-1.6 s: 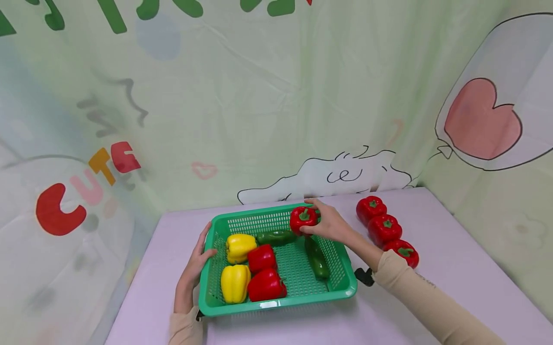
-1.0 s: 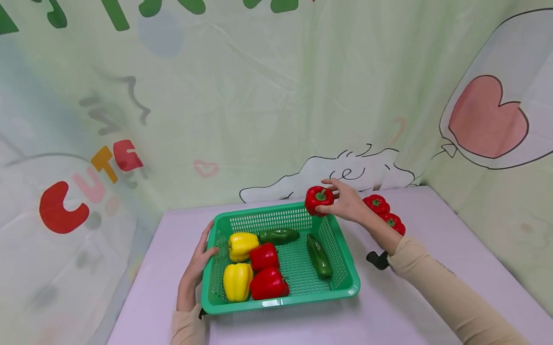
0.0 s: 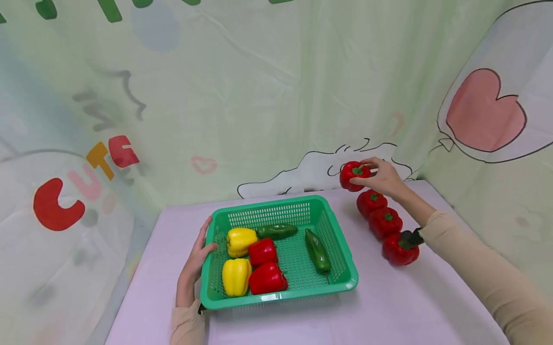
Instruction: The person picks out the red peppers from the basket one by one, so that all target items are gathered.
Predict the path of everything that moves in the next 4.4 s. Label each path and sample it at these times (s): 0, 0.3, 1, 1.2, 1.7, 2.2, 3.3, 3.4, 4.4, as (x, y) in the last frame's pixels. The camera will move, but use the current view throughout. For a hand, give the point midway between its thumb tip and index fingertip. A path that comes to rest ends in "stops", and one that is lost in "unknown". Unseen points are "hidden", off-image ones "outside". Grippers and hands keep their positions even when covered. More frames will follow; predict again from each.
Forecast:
red bell pepper: (353, 176) (373, 175) (393, 179) (397, 187) (397, 196) (393, 197) stops
right hand: (369, 172) (391, 170) (411, 172) (414, 181) (414, 190) (408, 194) (395, 187) (387, 188) (317, 202)

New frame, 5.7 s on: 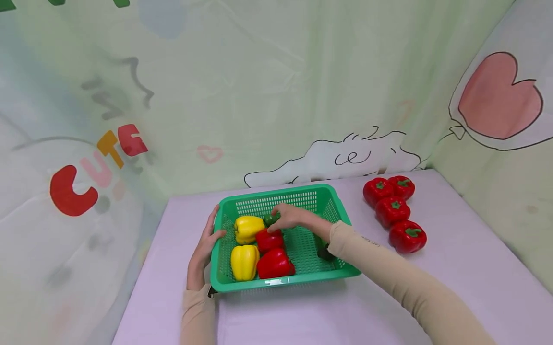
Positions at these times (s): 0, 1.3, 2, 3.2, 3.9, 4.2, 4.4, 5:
red bell pepper: (270, 240) (277, 233) (281, 218) (310, 200) (322, 196) (329, 196) (339, 195) (361, 191)
right hand: (282, 223) (286, 231) (289, 212) (320, 195) (332, 191) (340, 189) (348, 189) (372, 187)

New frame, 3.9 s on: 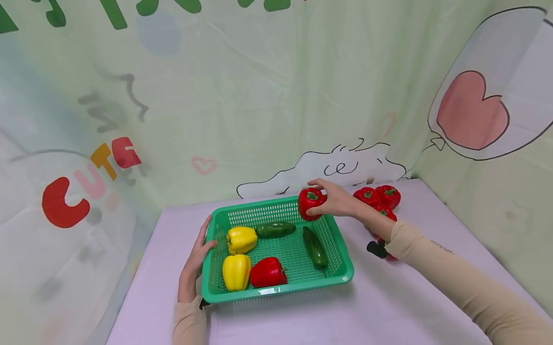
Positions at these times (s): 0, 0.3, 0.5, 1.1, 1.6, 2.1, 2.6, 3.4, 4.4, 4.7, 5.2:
red bell pepper: (311, 204) (318, 204) (327, 202) (349, 199) (365, 200) (383, 196) (391, 195) (406, 191) (406, 203) (405, 208) (402, 209)
right hand: (320, 199) (328, 197) (336, 197) (358, 194) (373, 196) (390, 193) (399, 191) (415, 186) (417, 201) (414, 207) (412, 209)

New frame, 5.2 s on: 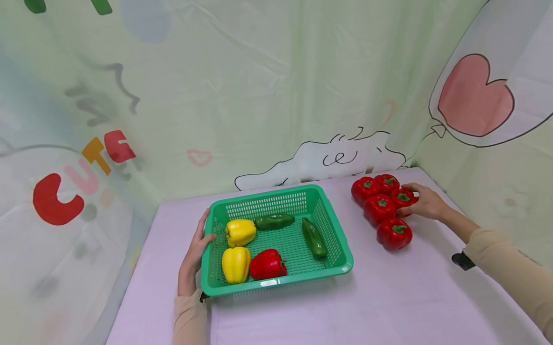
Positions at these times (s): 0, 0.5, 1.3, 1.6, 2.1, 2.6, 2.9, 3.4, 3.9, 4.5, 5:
right hand: (412, 199) (412, 198) (410, 187) (401, 187) (384, 189) (373, 192) (369, 193) (362, 195) (353, 199) (337, 194) (330, 196)

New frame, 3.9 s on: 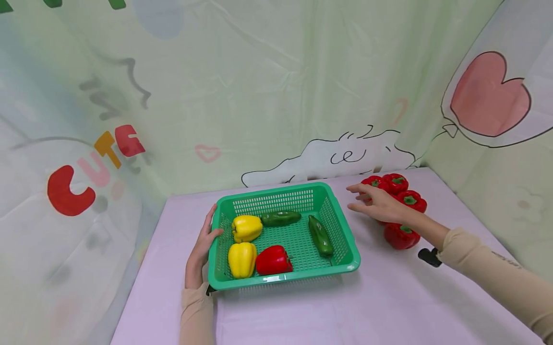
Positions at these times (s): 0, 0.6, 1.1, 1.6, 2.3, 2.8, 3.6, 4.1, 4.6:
right hand: (361, 198) (345, 193) (337, 195) (333, 199) (331, 201) (321, 206) (299, 231) (288, 246) (288, 260)

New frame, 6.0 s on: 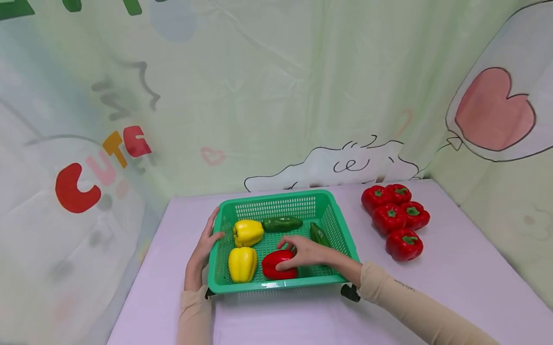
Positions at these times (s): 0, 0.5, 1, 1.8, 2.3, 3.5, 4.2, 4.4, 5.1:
red bell pepper: (279, 265) (281, 265) (285, 254) (299, 237) (309, 228) (338, 220) (355, 216) (361, 216) (392, 214)
right hand: (290, 257) (289, 262) (296, 250) (307, 233) (318, 226) (350, 216) (366, 212) (373, 211) (404, 208)

